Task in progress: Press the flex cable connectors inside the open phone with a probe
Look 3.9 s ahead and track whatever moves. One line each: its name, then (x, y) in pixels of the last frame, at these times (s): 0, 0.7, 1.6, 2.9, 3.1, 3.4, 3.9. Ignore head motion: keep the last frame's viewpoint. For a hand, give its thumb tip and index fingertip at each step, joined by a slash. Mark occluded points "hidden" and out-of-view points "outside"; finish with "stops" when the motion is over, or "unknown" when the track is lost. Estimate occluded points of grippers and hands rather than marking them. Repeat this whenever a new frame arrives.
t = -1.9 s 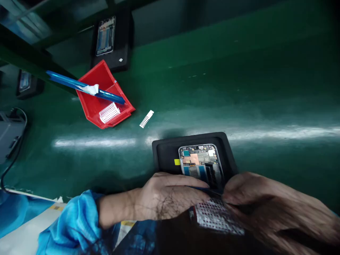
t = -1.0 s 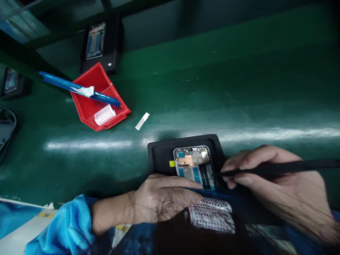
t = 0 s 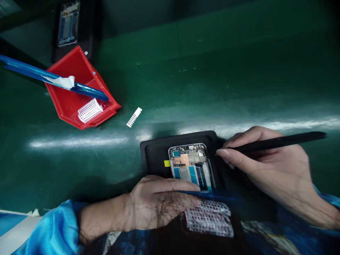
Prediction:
black probe tool: (268, 144) (267, 141) hidden (263, 177) (262, 177) (261, 176) (263, 182)

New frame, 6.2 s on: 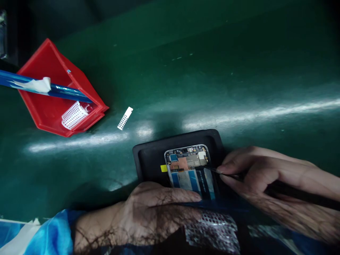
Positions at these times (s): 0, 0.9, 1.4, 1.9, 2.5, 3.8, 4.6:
black probe tool: (276, 188) (278, 188) (284, 184) (284, 189) (295, 187) (297, 192) (296, 191)
left hand: (187, 216)/(194, 213) (188, 220)/(197, 215) (186, 219)/(194, 214) (189, 220)/(196, 214) (191, 219)/(194, 213) (190, 220)/(193, 213) (186, 218)/(195, 201)
right hand: (227, 187)/(251, 206) (224, 182)/(251, 207) (229, 188)/(259, 207) (232, 189)/(254, 208) (218, 179)/(258, 202) (222, 173)/(250, 199) (222, 174)/(253, 201)

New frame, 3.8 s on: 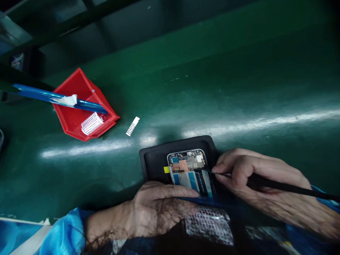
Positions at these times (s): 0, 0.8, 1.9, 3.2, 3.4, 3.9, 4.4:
left hand: (191, 214)/(193, 209) (188, 215)/(195, 198) (185, 215)/(194, 203) (189, 214)/(194, 202) (192, 212)/(192, 209) stops
right hand: (216, 172)/(240, 193) (217, 172)/(242, 194) (215, 175)/(241, 196) (216, 174)/(239, 194) (219, 172)/(244, 194) (220, 174)/(248, 194) (219, 179)/(237, 196)

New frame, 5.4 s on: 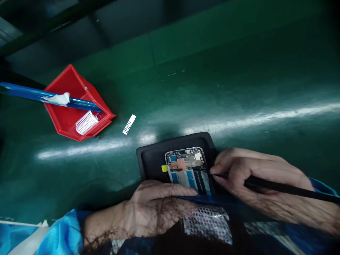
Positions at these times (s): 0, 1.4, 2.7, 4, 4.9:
black probe tool: (274, 186) (272, 189) (274, 181) (275, 172) (264, 202)
white sheet of small dot stickers: (207, 225) (207, 224) (208, 225) (208, 224) (203, 216)
left hand: (190, 215)/(192, 212) (187, 214)/(192, 210) (194, 215)/(193, 213) (186, 215)/(196, 210) (191, 199)/(192, 199)
right hand: (215, 178)/(237, 195) (218, 178)/(240, 197) (219, 172)/(247, 193) (217, 166)/(244, 186) unknown

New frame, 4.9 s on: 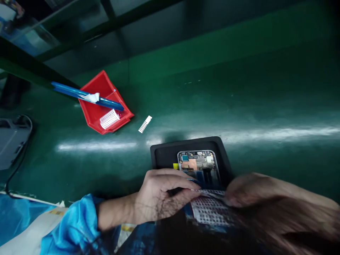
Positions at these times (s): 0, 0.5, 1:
black probe tool: (272, 198) (264, 214) hidden

